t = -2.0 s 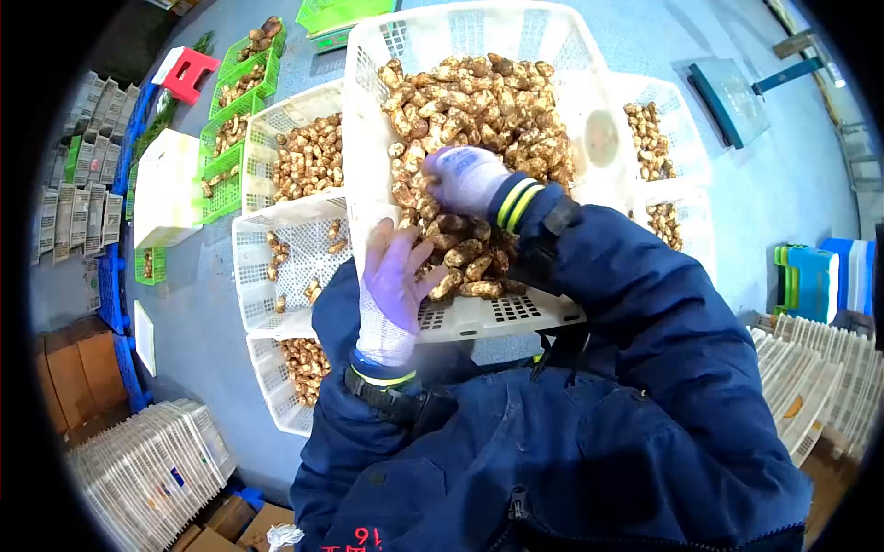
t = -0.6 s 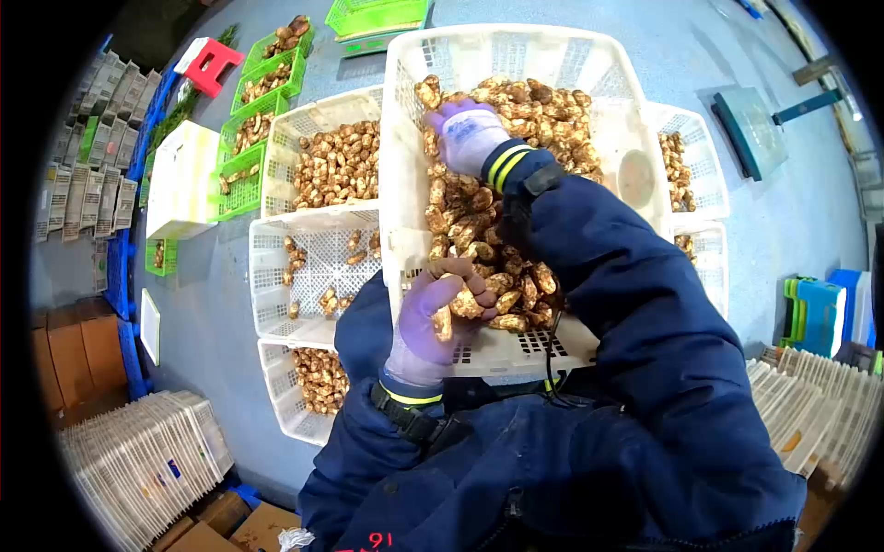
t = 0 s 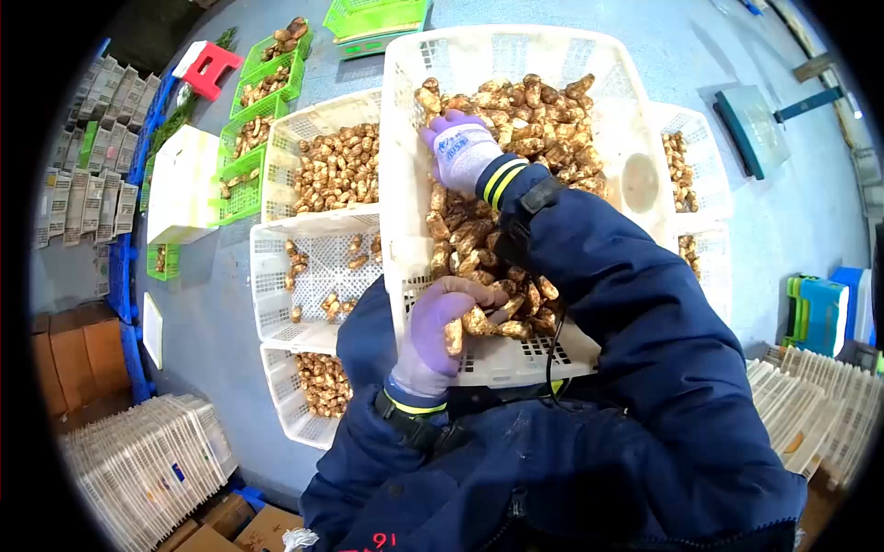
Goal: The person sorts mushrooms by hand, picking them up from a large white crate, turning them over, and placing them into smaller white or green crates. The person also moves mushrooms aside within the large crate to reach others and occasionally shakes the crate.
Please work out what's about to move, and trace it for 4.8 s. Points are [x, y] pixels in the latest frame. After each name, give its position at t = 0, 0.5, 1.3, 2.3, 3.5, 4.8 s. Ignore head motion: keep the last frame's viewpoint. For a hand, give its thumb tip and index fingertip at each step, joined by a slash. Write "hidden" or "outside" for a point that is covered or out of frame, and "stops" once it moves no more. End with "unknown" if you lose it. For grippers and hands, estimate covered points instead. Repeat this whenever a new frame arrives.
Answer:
handful of brown mushrooms: [467, 327] [485, 330] [477, 321] [455, 305] [445, 303] [702, 155]
round-capped brown mushroom: hidden hidden hidden [468, 129] [554, 244] hidden
left hand: [462, 300]/[480, 292] [510, 340]/[524, 330] [488, 295]/[497, 288] [410, 264]/[463, 246] [395, 268]/[453, 244] [401, 277]/[426, 247]
right hand: [439, 158]/[428, 135] [519, 178]/[486, 153] [491, 104]/[474, 83] [491, 150]/[473, 139] [569, 245]/[561, 261] [708, 137]/[725, 118]

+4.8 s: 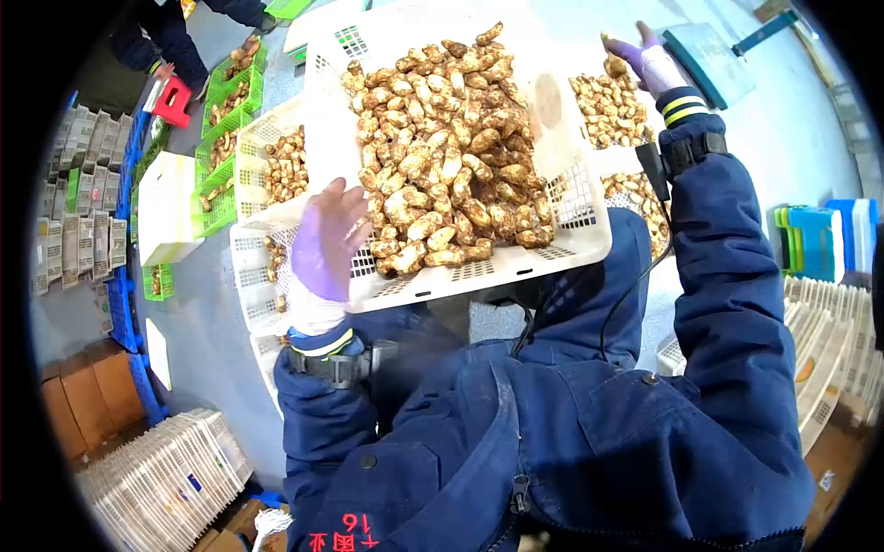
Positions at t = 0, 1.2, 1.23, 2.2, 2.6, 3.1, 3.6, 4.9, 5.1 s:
handful of brown mushrooms: hidden [294, 230] [287, 232] [306, 249] [377, 242] [365, 222] [372, 233] [403, 220] [408, 242]
left hand: [308, 201]/[340, 184] [290, 215]/[295, 200] [282, 215]/[291, 207] [280, 216]/[300, 191] [366, 215]/[371, 191] [337, 206]/[360, 175] [354, 205]/[368, 188] [418, 229]/[416, 197] [423, 259]/[419, 214]
right hand: [611, 43]/[632, 27] [406, 227]/[391, 214] [408, 224]/[397, 208] [411, 148]/[411, 140] [403, 140]/[408, 129] [431, 122]/[429, 101] [390, 95]/[386, 70] [444, 77]/[438, 72] [439, 96]/[432, 78]

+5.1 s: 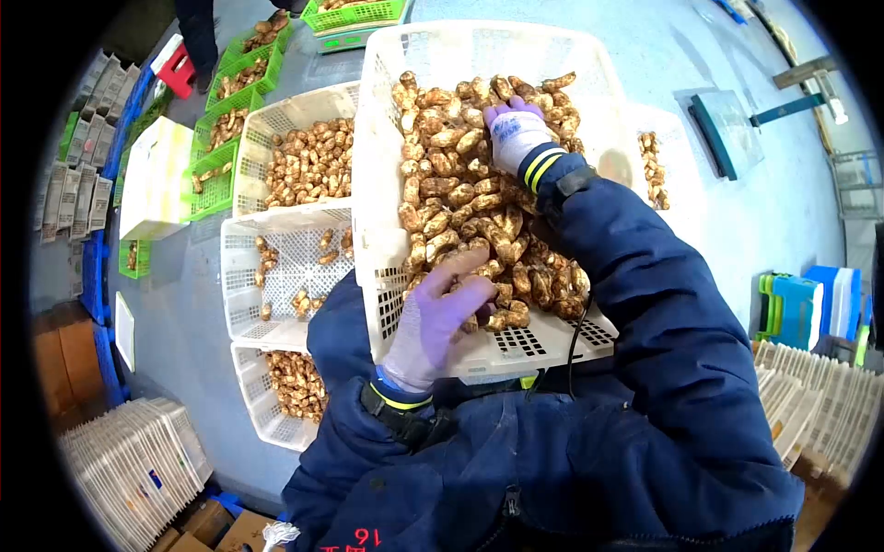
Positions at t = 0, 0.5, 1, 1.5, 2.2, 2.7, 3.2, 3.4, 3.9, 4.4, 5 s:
handful of brown mushrooms: [470, 315] [452, 306] [436, 286] [449, 298] [437, 293] [526, 316] [720, 199] [704, 165] hidden hidden hidden
brown and cream mushroom: hidden hidden hidden [512, 209] [539, 248] hidden hidden hidden hidden hidden hidden
stubby brown mushroom: hidden hidden hidden hidden hidden hidden hidden hidden hidden [468, 309] [463, 207]
left hand: [482, 334]/[487, 288] [461, 278]/[463, 246] [416, 255]/[432, 235] [432, 264]/[450, 237] [389, 261]/[437, 238] [547, 290]/[524, 240] [518, 250]/[498, 195] [434, 270]/[421, 215] [310, 293]/[318, 247] [467, 320]/[466, 291] [480, 190]/[481, 171]
right hand: [500, 140]/[494, 116] [498, 143]/[492, 126] [445, 138]/[442, 118] [520, 189]/[476, 183] [561, 263]/[510, 219] [522, 295]/[520, 265] [754, 201]/[722, 167] [731, 155]/[721, 146] [487, 281]/[456, 264] [563, 176]/[549, 153] [691, 193]/[681, 178]

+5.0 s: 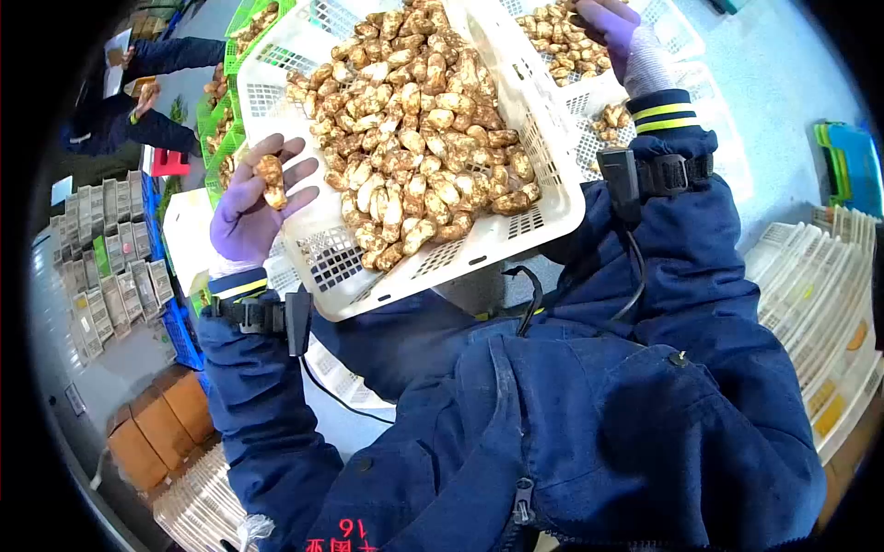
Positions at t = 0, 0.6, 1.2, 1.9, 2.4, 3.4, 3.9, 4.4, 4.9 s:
stubby brown mushroom: [272, 181] [360, 166] hidden hidden hidden hidden hidden hidden hidden
left hand: [262, 167]/[287, 140] [374, 155]/[378, 148] [400, 214]/[392, 208] [398, 189]/[386, 177] [410, 241]/[414, 213] [395, 88]/[398, 78] [456, 209]/[429, 185] [395, 155]/[407, 151] [380, 172]/[381, 142]
right hand: [578, 4]/outside [550, 12]/[541, 9] [549, 13]/[535, 8] [539, 15]/[528, 11] [542, 19]/[530, 16] outside outside outside outside

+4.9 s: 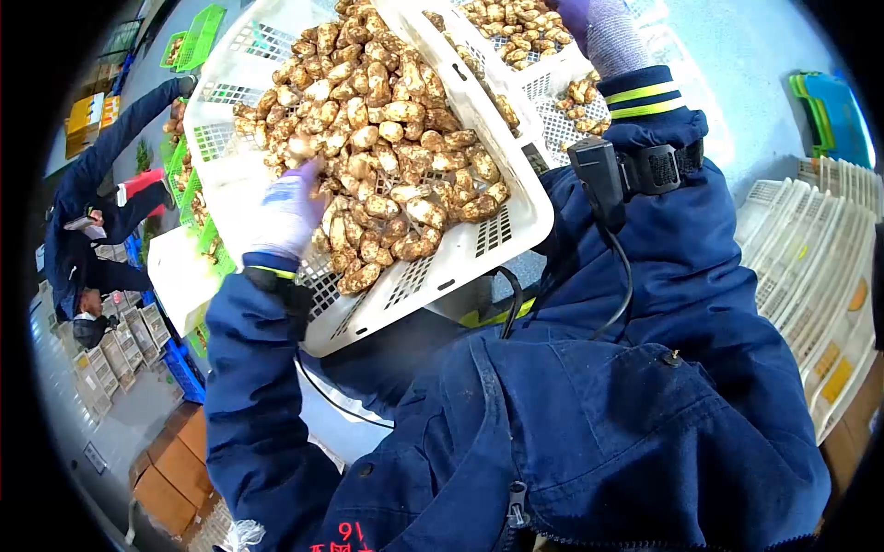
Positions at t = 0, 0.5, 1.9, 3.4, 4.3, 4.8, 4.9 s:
left hand: [337, 198]/[333, 166] [409, 238]/[420, 209] [421, 202]/[441, 174] outside [361, 139]/[374, 108] [392, 76]/[367, 70] [404, 102]/[383, 97]

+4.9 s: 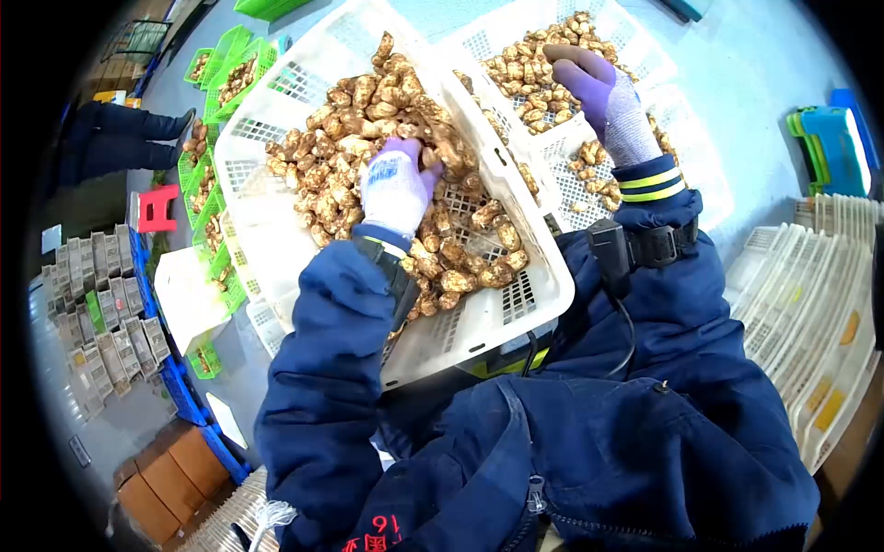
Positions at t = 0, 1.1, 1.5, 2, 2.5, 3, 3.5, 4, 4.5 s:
large white crate of mushrooms: [389, 188] [389, 188] [389, 188] [389, 188] [389, 188] [346, 163] [382, 193] [375, 212] [375, 212]
left hand: [439, 170]/[419, 162] [361, 255]/[376, 218] [363, 147]/[354, 135] [395, 256]/[404, 247] [286, 334]/[256, 315] [209, 341]/[216, 318] [332, 371]/[296, 349] [304, 420]/[295, 397] [279, 424]/[274, 399]
right hand: [558, 66]/[546, 52] [551, 65]/[539, 54] [543, 68]/[534, 57] [546, 62]/[533, 47] [334, 265]/[316, 227] [430, 106]/[421, 69] [557, 262]/[524, 202] [385, 273]/[370, 272] [410, 271]/[403, 277]

